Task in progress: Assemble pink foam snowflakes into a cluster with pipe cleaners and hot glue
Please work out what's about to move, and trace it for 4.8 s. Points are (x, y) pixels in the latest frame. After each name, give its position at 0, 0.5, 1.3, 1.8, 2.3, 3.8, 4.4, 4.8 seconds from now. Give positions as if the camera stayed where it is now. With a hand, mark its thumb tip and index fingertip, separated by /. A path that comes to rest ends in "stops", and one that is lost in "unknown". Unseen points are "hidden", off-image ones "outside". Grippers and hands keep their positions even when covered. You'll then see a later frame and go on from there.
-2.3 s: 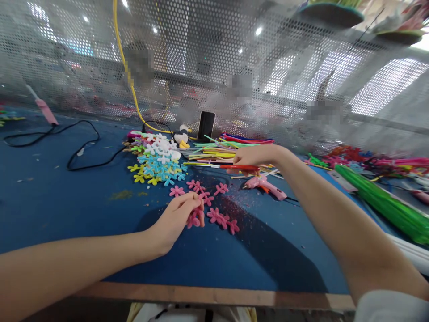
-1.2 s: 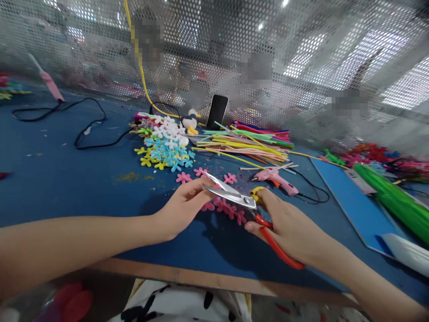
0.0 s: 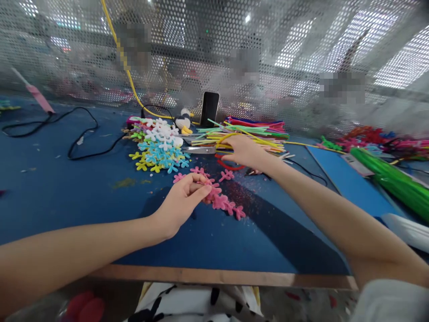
small pink flower: (210, 183) (223, 187) (232, 190) (231, 191) stops
left hand: (214, 185)/(208, 187) (219, 192)/(211, 195) (214, 224)/(222, 212) stops
right hand: (224, 154)/(223, 146) (227, 186)/(229, 197) (232, 185)/(230, 185) (232, 188)/(229, 187) (231, 191)/(228, 188) (242, 193)/(228, 195) (238, 196)/(227, 196) (238, 196)/(226, 197)

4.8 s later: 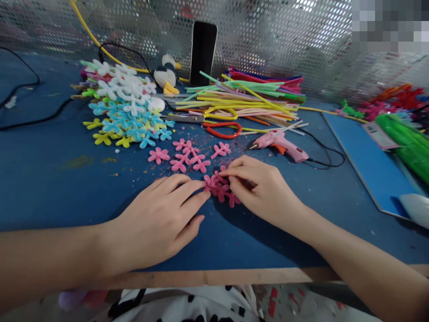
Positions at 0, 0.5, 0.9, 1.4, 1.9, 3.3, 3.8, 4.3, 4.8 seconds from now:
pink hot glue gun: (278, 141) (278, 141) (278, 141) (278, 141) (275, 141) (249, 151) (251, 150) stops
small pink flower: (222, 174) (227, 173) (227, 172) (238, 188) (240, 192) stops
left hand: (200, 214)/(210, 196) (199, 214)/(205, 200) (201, 214)/(209, 193) (198, 210)/(213, 189) (201, 205)/(212, 187) (201, 212)/(211, 187) stops
right hand: (234, 178)/(218, 179) (240, 175)/(229, 176) (252, 172)/(232, 161) (252, 177)/(243, 189) (272, 152)/(281, 153) (252, 164)/(262, 165) (255, 162)/(267, 165) (258, 161)/(269, 166) (262, 160)/(271, 165)

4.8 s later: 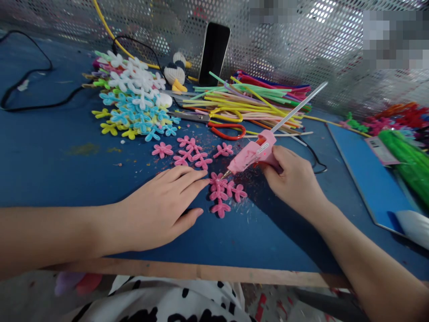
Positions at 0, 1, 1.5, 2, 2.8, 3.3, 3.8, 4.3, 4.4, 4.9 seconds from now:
pink hot glue gun: (255, 151) (256, 152) (269, 149) (272, 152) stops
small pink flower: (239, 191) (239, 191) (239, 191) (239, 191) (239, 191) (235, 205) stops
small pink flower: (225, 149) (225, 149) (225, 149) (225, 149) (256, 152) (253, 189) (245, 180) (239, 182) (238, 182) (236, 186)
right hand: (264, 164)/(272, 169) (256, 166)/(267, 167) (268, 162)/(278, 164) (251, 146)/(248, 149) (256, 149)/(254, 151) (254, 183)/(253, 187) (246, 176)/(242, 173) (240, 178)/(235, 177) (239, 179)/(234, 177) (238, 181)/(232, 181)

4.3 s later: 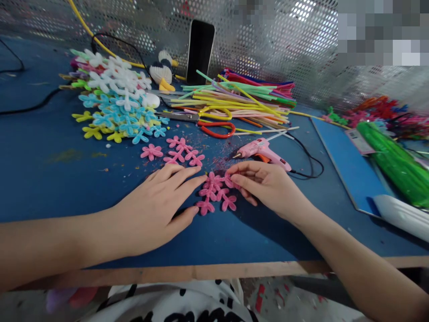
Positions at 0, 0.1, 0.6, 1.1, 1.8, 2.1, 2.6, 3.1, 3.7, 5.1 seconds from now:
pink hot glue gun: (259, 149) (259, 149) (259, 149) (259, 149) (259, 149) (259, 149) (259, 149) (258, 149) (239, 138) (235, 143)
right hand: (231, 176)/(226, 174) (230, 177)/(226, 175) (229, 179)/(224, 179) (230, 180)/(222, 180) (242, 176)/(228, 173) (246, 182)/(226, 185) (242, 184)/(222, 182) (254, 159)/(264, 160) (237, 151)/(242, 144) (242, 152)/(239, 146)

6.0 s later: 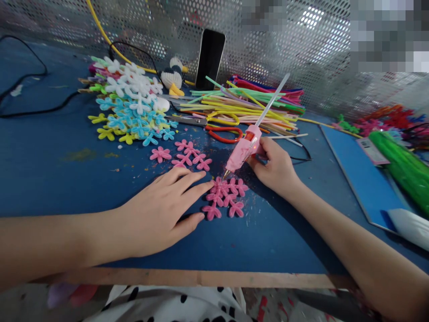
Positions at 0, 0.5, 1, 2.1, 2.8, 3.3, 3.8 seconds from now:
pink hot glue gun: (246, 147) (247, 149) (267, 141) (273, 150) stops
small pink flower: (184, 146) (184, 146) (184, 146) (182, 144) (192, 143) (194, 143) (197, 139)
left hand: (200, 211)/(213, 187) (199, 211)/(213, 188) (200, 213)/(211, 187) (200, 214)/(208, 189) (201, 215)/(208, 189) (201, 215)/(207, 188) (203, 209)/(209, 177)
right hand: (247, 158)/(248, 148) (245, 160)/(247, 149) (264, 155)/(266, 147) (186, 150)/(188, 149) (192, 151)/(186, 145) (196, 154)/(187, 140) (200, 145)/(195, 147)

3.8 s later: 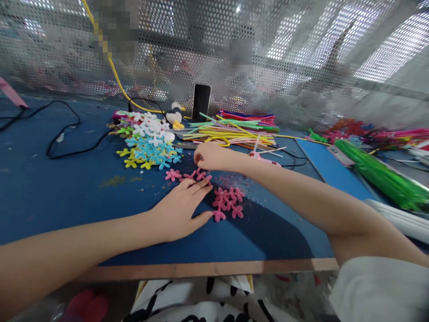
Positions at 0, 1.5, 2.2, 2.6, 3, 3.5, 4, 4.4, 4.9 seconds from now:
small pink flower: (237, 211) (234, 214) (228, 216) (225, 215) (221, 213) stops
small pink flower: (237, 194) (243, 203) (240, 208) (240, 210) stops
small pink flower: (200, 161) (241, 189) (253, 182) (254, 181) (242, 192) (239, 193) (238, 194) stops
left hand: (211, 214)/(212, 189) (212, 228)/(220, 218) (207, 225)/(222, 219) (211, 218)/(213, 207) (208, 218)/(214, 204) (208, 217)/(212, 197) stops
right hand: (202, 165)/(198, 167) (244, 190)/(240, 187) (255, 186)/(252, 178) (257, 183)/(256, 181) (244, 189)/(242, 186) (239, 190)/(238, 189) (237, 190)/(236, 190) (235, 192)/(234, 191) (236, 192)/(232, 190)

